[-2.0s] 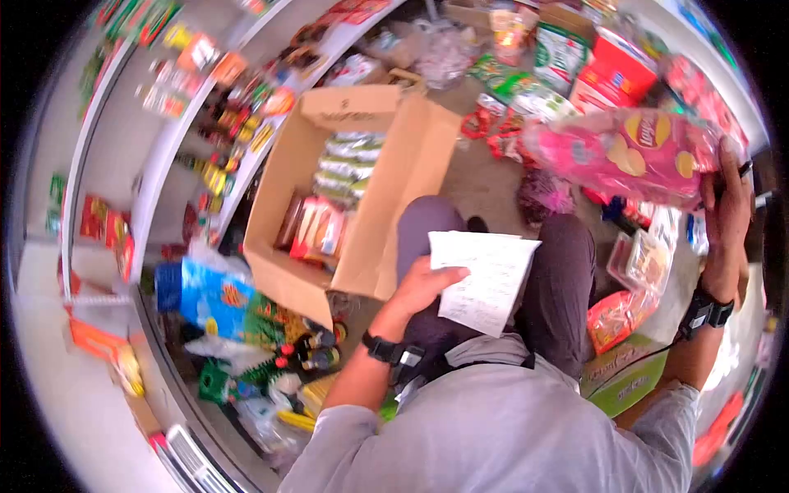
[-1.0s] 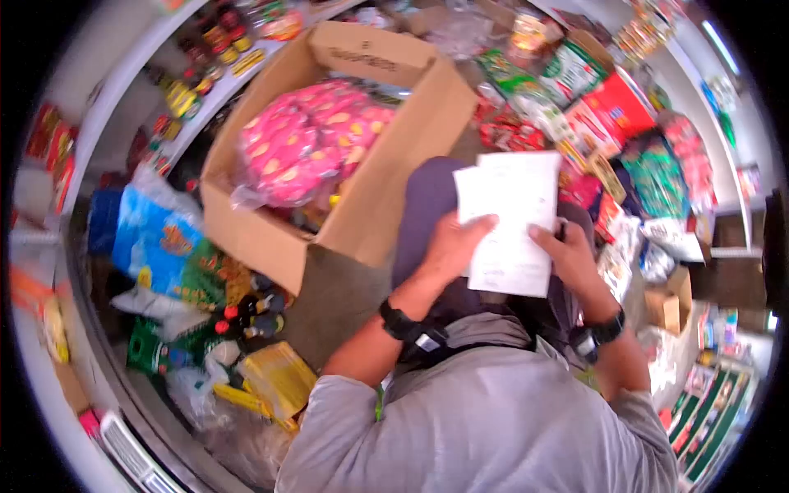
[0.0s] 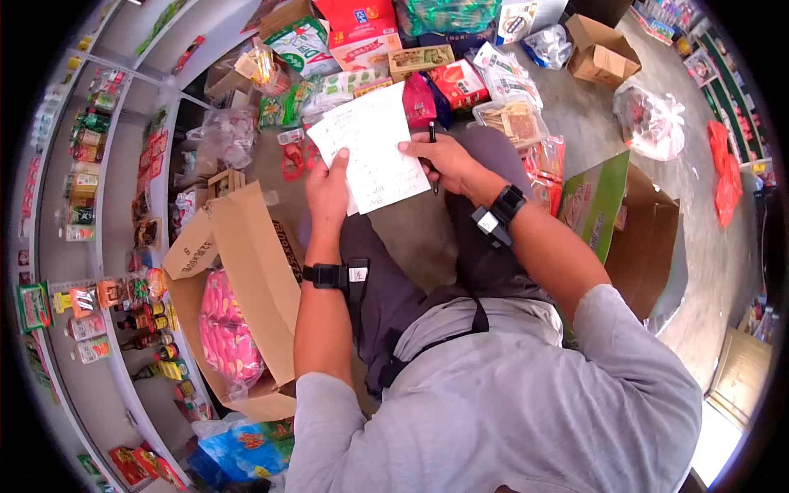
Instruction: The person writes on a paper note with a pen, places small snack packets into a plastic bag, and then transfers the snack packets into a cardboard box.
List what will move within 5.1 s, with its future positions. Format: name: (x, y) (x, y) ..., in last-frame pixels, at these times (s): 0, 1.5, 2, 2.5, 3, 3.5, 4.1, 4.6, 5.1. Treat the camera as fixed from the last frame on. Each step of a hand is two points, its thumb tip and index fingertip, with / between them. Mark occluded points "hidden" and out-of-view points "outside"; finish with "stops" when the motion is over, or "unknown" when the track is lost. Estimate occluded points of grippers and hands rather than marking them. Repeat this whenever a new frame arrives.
handwritten paper sheets: (372, 148) (373, 140) (373, 142) (376, 143) (383, 146) (385, 149) stops
left hand: (343, 152)/(346, 150) (342, 146)/(350, 143) (343, 148)/(351, 143) (344, 150)/(350, 146) (348, 151)/(354, 147) (352, 152)/(358, 148) stops

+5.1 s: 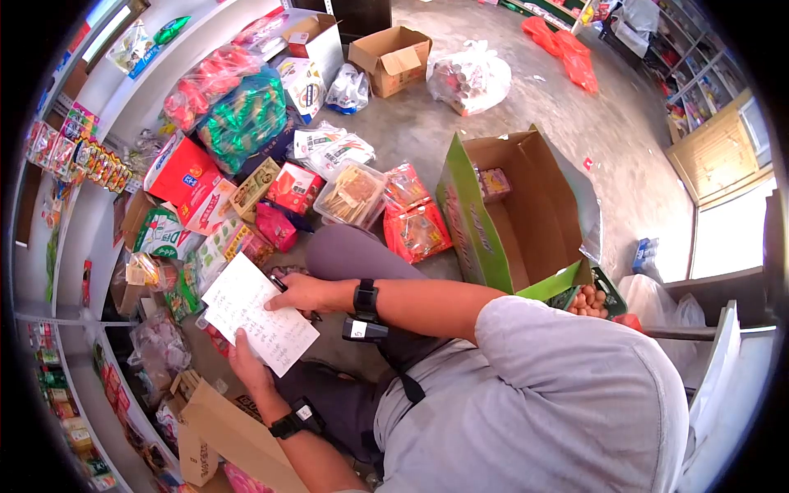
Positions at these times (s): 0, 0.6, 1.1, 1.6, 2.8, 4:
handwritten paper sheets: (259, 313) (239, 324) (252, 302) (276, 318) (344, 266) (353, 261)
black pen: (288, 293) (350, 225) (550, 317) (493, 204) hidden (325, 234)
small clear snack box with pink-yellow label: hidden (482, 188) (482, 188) (482, 188) (472, 184) (462, 176)
left hand: (238, 331)/(242, 321) (225, 342)/(233, 327) (234, 319)/(244, 304) (256, 335)/(268, 307) (327, 248)/(340, 259) (330, 241)/(343, 261)
right hand: (267, 306)/(273, 307) (333, 251)/(338, 258) (540, 315)/(538, 334) (471, 215)/(447, 229) (480, 181)/(474, 195) (461, 178)/(458, 184)

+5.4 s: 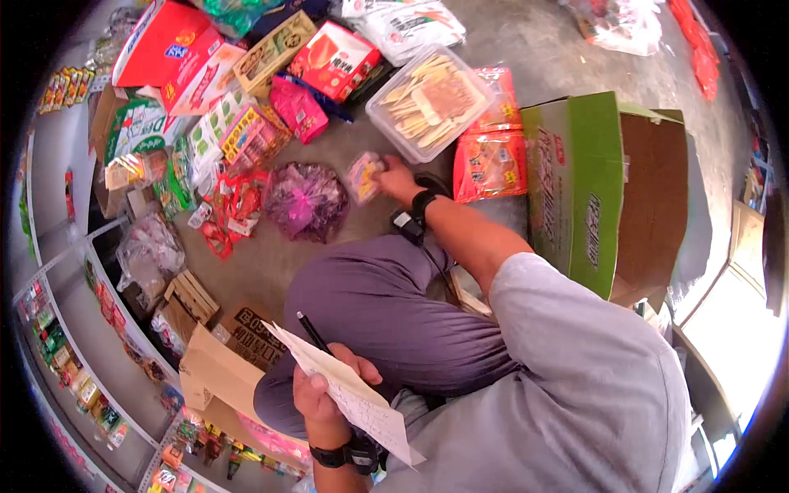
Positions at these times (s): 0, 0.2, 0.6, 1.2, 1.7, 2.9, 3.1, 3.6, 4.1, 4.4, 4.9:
handwritten paper sheets: (348, 392) (339, 388) (375, 391) (386, 392) (390, 406) (349, 412) (389, 417) (441, 359) (411, 396) (412, 413) (364, 415)
black pen: (316, 336) (308, 332) (345, 326) (370, 329) (379, 349) (343, 353) (402, 354) (450, 321) (410, 324) (401, 349) (322, 355)
small clear snack box with blue label: hidden hidden hidden hidden (684, 160) (369, 166) (369, 166) (369, 166) (369, 166) (369, 166) hidden
small clear snack box with pink-yellow label: (591, 136) (591, 136) (591, 136) (591, 136) (591, 136) (591, 136) (591, 136) (580, 129) (587, 133) (636, 149) (366, 177)
left hand: (311, 379)/(347, 364) (301, 371)/(336, 365) (334, 373)/(372, 364) (347, 356)/(380, 380) (346, 381)/(388, 397) (306, 382)/(349, 392) (389, 398)/(397, 398) (446, 353)/(456, 374) (413, 381)/(426, 391) (377, 383)/(412, 398) (325, 409)/(352, 377)
right hand: (371, 175)/(379, 159) (381, 176)/(390, 164) (684, 135)/(670, 120) (571, 160)/(574, 165) (698, 178)/(701, 168) (640, 129)/(625, 121) (672, 132)/(663, 134) (597, 134)/(599, 140) (603, 134)/(592, 130) (655, 155)/(646, 154) (384, 185)/(404, 169)

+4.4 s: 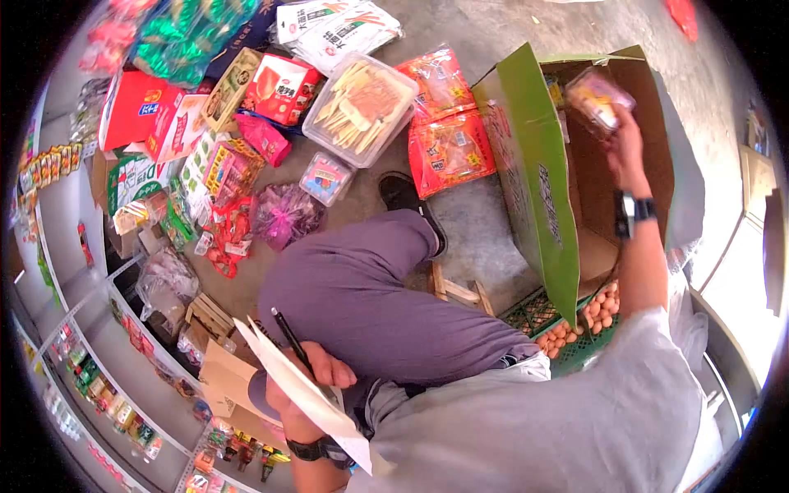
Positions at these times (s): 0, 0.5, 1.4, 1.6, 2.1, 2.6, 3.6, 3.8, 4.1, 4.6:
handwritten paper sheets: (306, 397) (300, 401) (270, 388) (268, 361) (258, 343) (304, 398) (295, 411) (286, 407) (287, 405) (337, 407)
black pen: (293, 344) (261, 351) (290, 355) (301, 339) (291, 337) (297, 346) hidden hidden hidden hidden
small clear snack box with pink-yellow label: (598, 101) (306, 195) (318, 183) (318, 183) (318, 183) (318, 183) hidden hidden hidden hidden
small clear snack box with green-yellow label: hidden hidden (549, 90) (549, 90) hidden hidden (294, 213) (291, 199) (301, 193) (301, 193)
left hand: (273, 370)/(306, 385) (268, 394)/(288, 368) (284, 389)/(299, 390) (284, 372)/(307, 379) (279, 353)/(296, 377) (281, 384)/(308, 390) (268, 403)/(287, 390) (262, 400)/(274, 384) (260, 398)/(272, 373) (303, 411)/(318, 378)
right hand: (615, 103)/(606, 104) (313, 201)/(337, 180) (584, 75)/(587, 80) (548, 96)/(563, 105) (519, 105)/(526, 102) (515, 99)/(511, 103) (306, 210)/(321, 174) (298, 191)/(308, 173) (354, 218)/(360, 198) (485, 235)/(497, 202)

